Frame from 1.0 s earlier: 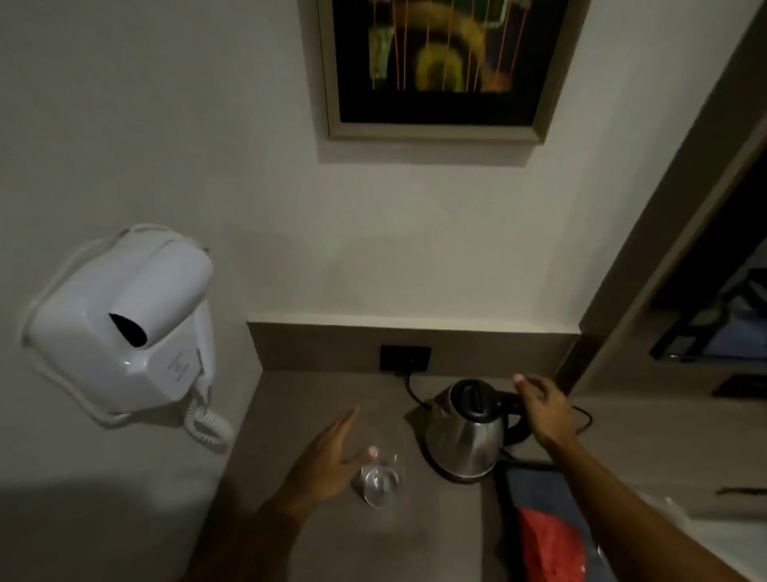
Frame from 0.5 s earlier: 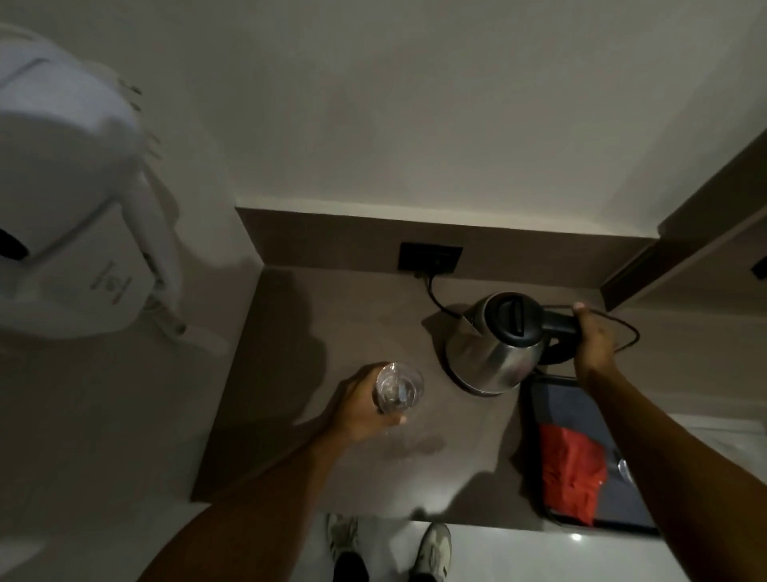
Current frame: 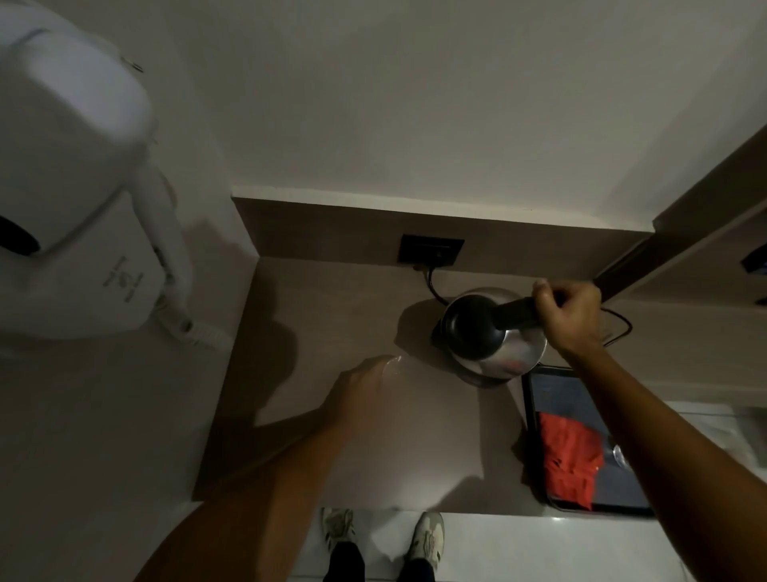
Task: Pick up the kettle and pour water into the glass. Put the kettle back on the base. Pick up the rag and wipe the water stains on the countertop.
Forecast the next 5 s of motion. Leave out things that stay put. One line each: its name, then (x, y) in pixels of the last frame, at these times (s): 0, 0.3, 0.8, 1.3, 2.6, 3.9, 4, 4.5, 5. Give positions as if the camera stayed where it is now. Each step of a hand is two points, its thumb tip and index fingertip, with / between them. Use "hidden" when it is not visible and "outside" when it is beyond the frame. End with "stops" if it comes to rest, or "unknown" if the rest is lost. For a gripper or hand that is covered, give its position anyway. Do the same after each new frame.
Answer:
red rag: (570, 458) (570, 458) (570, 458) (570, 458) (570, 458) (570, 458) (570, 458) (570, 458) (563, 437)
left hand: (413, 414)/(394, 357) (411, 415)/(395, 358) (407, 413)/(393, 358) (409, 414)/(393, 361) (409, 416)/(393, 362) (409, 414)/(394, 358) (409, 414)/(394, 358) (407, 414)/(392, 359) (344, 422)/(323, 375)
right hand: (535, 279)/(527, 304) (501, 294)/(510, 317) (486, 292)/(506, 320) (489, 283)/(512, 310) (477, 285)/(507, 311) (585, 308)/(568, 317) (583, 311)/(565, 320) (561, 379)/(576, 370) (543, 441)/(561, 427)

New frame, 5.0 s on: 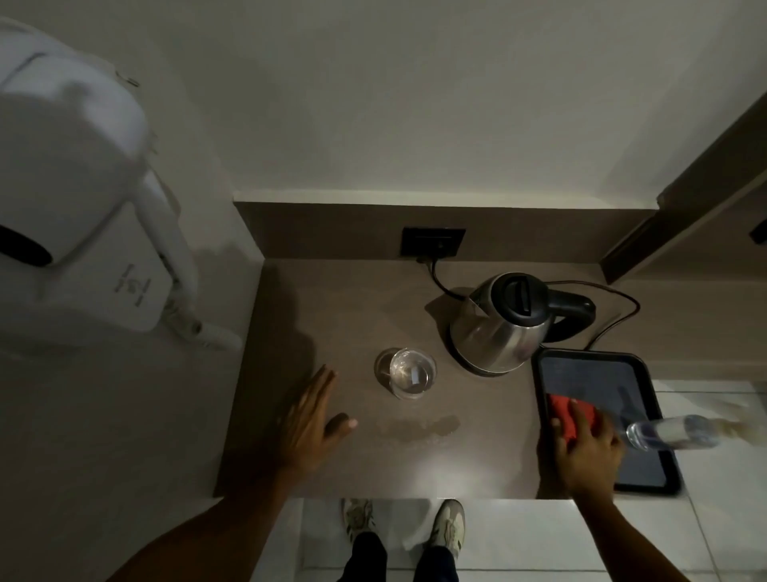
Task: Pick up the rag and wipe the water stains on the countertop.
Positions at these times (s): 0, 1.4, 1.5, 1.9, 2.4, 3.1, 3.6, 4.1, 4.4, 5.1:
red rag: (575, 420) (369, 432) (415, 433) (416, 434) (362, 428) (343, 420) (428, 412) (381, 427) (335, 400) (456, 408)
left hand: (355, 414)/(333, 370) (313, 409)/(318, 382) (313, 409)/(318, 383) stops
right hand: (555, 424)/(573, 410) (368, 456)/(373, 427) (414, 457)/(410, 431) (405, 448)/(421, 428) (357, 450)/(367, 419) (321, 434)/(347, 409) (422, 428)/(441, 403) (361, 457)/(386, 425) (315, 421)/(336, 392) (441, 421)/(467, 401)

